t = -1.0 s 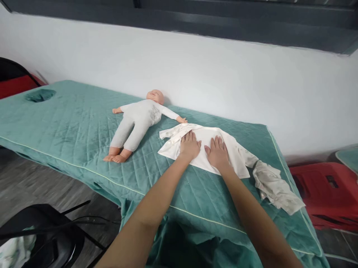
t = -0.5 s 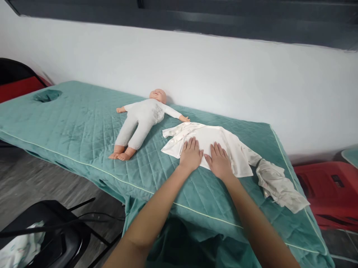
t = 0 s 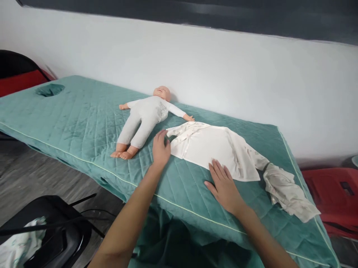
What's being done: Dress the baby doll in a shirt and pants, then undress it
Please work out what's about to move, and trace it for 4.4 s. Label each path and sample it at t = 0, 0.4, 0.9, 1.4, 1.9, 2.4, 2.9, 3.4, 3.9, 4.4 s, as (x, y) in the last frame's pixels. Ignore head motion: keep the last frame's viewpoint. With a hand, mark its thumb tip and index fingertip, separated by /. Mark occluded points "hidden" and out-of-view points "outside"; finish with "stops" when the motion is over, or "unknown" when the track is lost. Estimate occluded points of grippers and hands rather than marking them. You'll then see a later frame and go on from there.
left hand: (169, 142)/(170, 132) (165, 131)/(170, 126) (164, 132)/(169, 127) (175, 147)/(179, 144) (183, 146)/(184, 143) (179, 144)/(179, 141) (186, 161)/(198, 151) (195, 159)/(196, 157) (200, 158)/(199, 156) (184, 148)/(183, 140)
right hand: (206, 179)/(208, 163) (195, 139)/(200, 132) (195, 130)/(195, 128) (198, 128)/(200, 128) (200, 127)/(204, 122) (198, 129)/(201, 124) (207, 130)/(207, 125) (208, 133)/(210, 126) (208, 133)/(209, 129) (203, 131)/(199, 126)

